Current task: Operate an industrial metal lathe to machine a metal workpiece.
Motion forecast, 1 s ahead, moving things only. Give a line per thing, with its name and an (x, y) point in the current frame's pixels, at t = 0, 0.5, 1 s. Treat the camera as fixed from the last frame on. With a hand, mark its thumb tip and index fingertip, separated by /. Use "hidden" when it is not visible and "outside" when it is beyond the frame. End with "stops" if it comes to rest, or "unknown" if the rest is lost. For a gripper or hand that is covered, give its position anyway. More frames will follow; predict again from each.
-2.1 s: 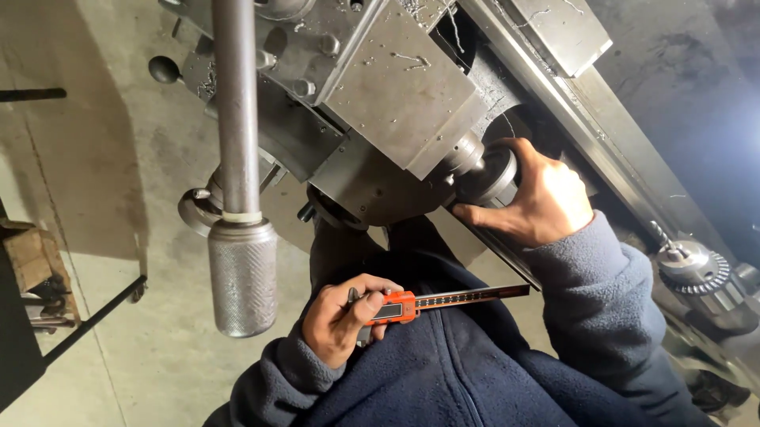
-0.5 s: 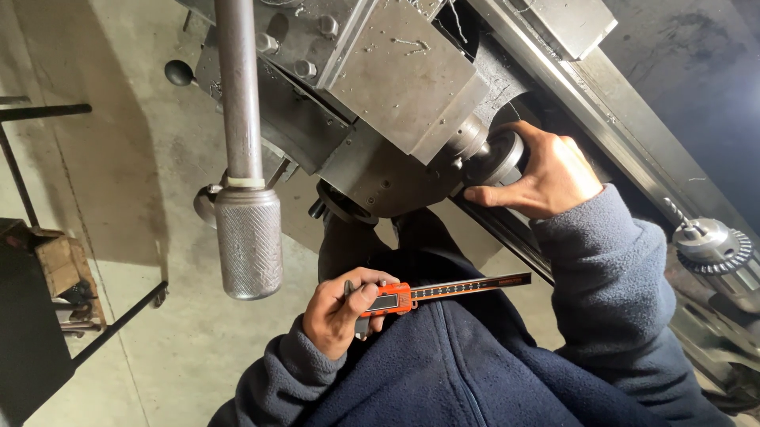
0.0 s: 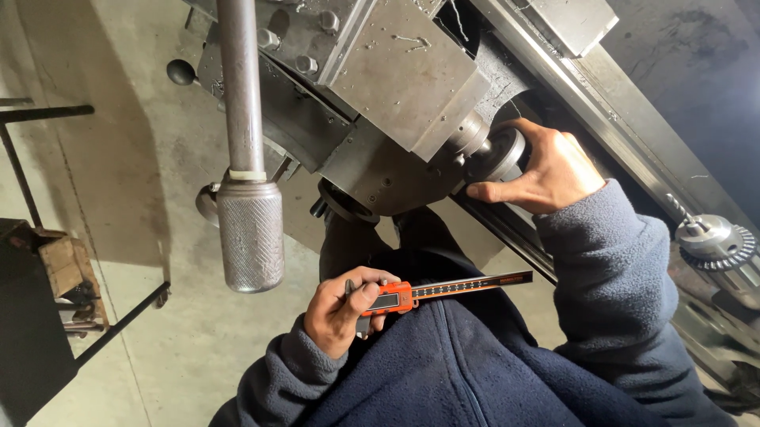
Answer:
orange digital caliper: (392, 299) (386, 304) (398, 282)
left hand: (372, 284)/(394, 284) (366, 286)/(389, 287) (242, 247)/(215, 216)
right hand: (473, 193)/(498, 133) (475, 222)/(531, 112) (410, 315)/(421, 290)

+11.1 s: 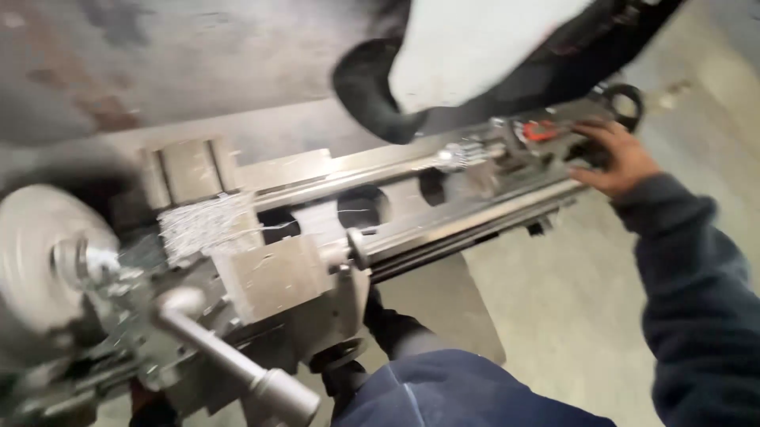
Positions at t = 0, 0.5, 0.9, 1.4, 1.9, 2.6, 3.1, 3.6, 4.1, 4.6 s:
orange digital caliper: (540, 130) (569, 109) (524, 184) (390, 403) outside outside outside outside outside outside
left hand: (305, 251)/(300, 252) (208, 346)/(186, 341) outside outside outside outside outside outside outside unknown
right hand: (585, 175)/(588, 131) (568, 128)/(567, 94) unknown

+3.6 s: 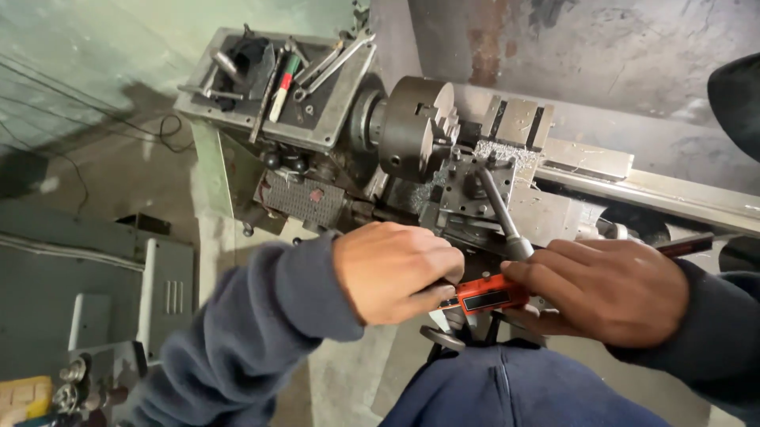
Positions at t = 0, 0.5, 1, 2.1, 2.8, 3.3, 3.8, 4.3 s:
orange digital caliper: (493, 294) (488, 297) (505, 301) (500, 303) (534, 156) (491, 132) (484, 141) (477, 142)
small cylindrical metal part: hidden (445, 297) (342, 255) (377, 187) hidden hidden hidden hidden
left hand: (449, 285)/(445, 267) (445, 310)/(435, 285) (380, 249)/(375, 234) (387, 223)/(373, 230) (414, 116)/(401, 134) (437, 136)/(433, 93) (430, 156)/(422, 115) (431, 155)/(420, 116)
right hand: (526, 311)/(519, 266) (527, 320)/(513, 272) (543, 309)/(533, 265) (537, 327)/(520, 272) (544, 197)/(546, 152) (499, 145)/(505, 131) (495, 151)/(498, 133) (490, 153)/(490, 132)

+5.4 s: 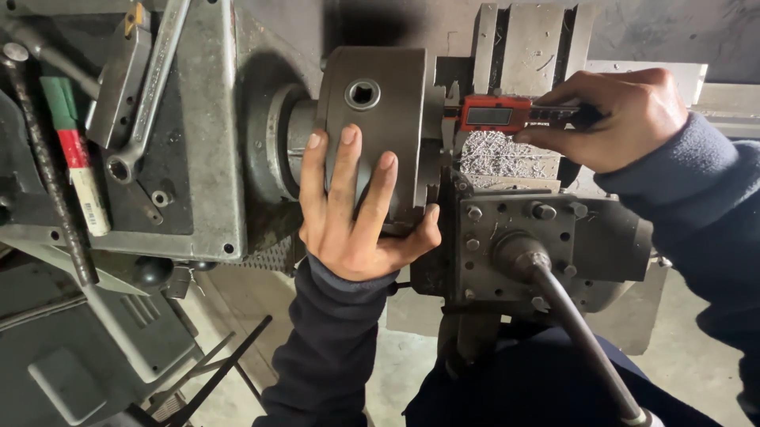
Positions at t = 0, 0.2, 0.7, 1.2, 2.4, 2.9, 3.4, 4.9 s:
orange digital caliper: (496, 115) (499, 116) (497, 116) (497, 114) (495, 111) (496, 112) (496, 110) outside
large round lathe chuck: (378, 133) (379, 134) (378, 136) (377, 133) (375, 132) (376, 132) (376, 130) (334, 144)
right hand: (528, 139)/(552, 102) (532, 141)/(558, 103) (532, 143)/(562, 101) (531, 142)/(562, 102) (530, 137)/(564, 103) (528, 137)/(564, 103) (530, 135)/(565, 103) outside

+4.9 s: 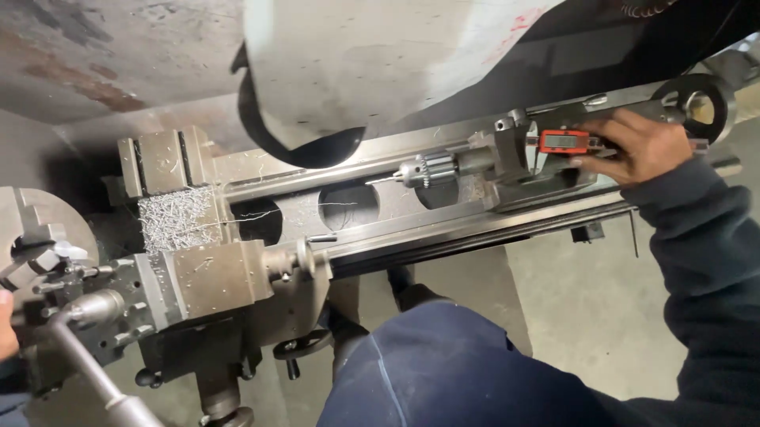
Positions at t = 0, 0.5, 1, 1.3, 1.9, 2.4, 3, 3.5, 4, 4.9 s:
orange digital caliper: (568, 142) (568, 133) (545, 148) (527, 159) (482, 188) hidden hidden hidden hidden hidden
compound slide handwheel: (305, 259) (305, 259) (305, 259) (305, 259) (305, 259) (305, 259) (299, 242) stops
small cylindrical metal part: hidden hidden hidden hidden (319, 343) (331, 281) (320, 271) (325, 265) hidden hidden
right hand: (575, 161)/(589, 122) (569, 159)/(565, 125) unknown

